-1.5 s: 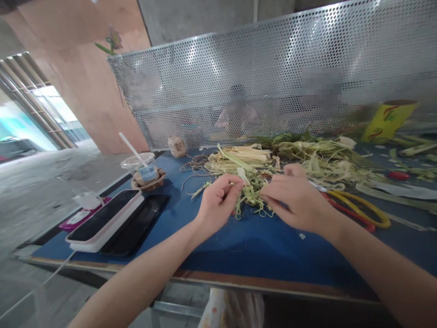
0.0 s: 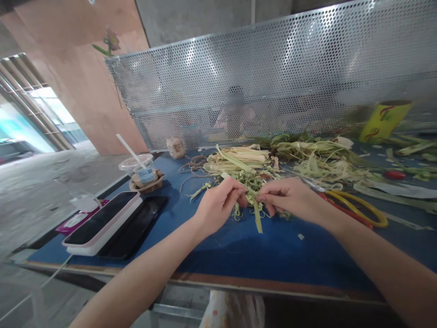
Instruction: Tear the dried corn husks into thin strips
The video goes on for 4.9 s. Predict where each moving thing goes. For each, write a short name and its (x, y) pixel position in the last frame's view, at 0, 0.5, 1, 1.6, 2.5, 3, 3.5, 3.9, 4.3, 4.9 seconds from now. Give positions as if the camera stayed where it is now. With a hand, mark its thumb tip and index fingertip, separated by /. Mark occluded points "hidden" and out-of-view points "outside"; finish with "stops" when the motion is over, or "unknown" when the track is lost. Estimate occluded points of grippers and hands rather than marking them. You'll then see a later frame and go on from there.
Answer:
pale green corn husk piece: (254, 201) (252, 191) (252, 200) (255, 179) (259, 180) (265, 181) (259, 186) (257, 186) (256, 189) (258, 182)
left hand: (240, 190)/(241, 193) (247, 194)/(249, 198) (245, 194)/(245, 199) (260, 207)/(251, 178) (263, 201)/(257, 182) (264, 193)/(258, 198) (265, 208)/(255, 201) (259, 201)/(253, 202) (246, 184)/(249, 190) (249, 190)/(246, 193)
right hand: (257, 198)/(262, 209) (249, 204)/(253, 188) (250, 202)/(257, 199) (252, 192)/(254, 188) (256, 188)/(250, 186) (258, 184)/(257, 186) (262, 182)/(255, 183) (266, 204)/(270, 215) (256, 204)/(256, 205) (252, 196)/(256, 196)

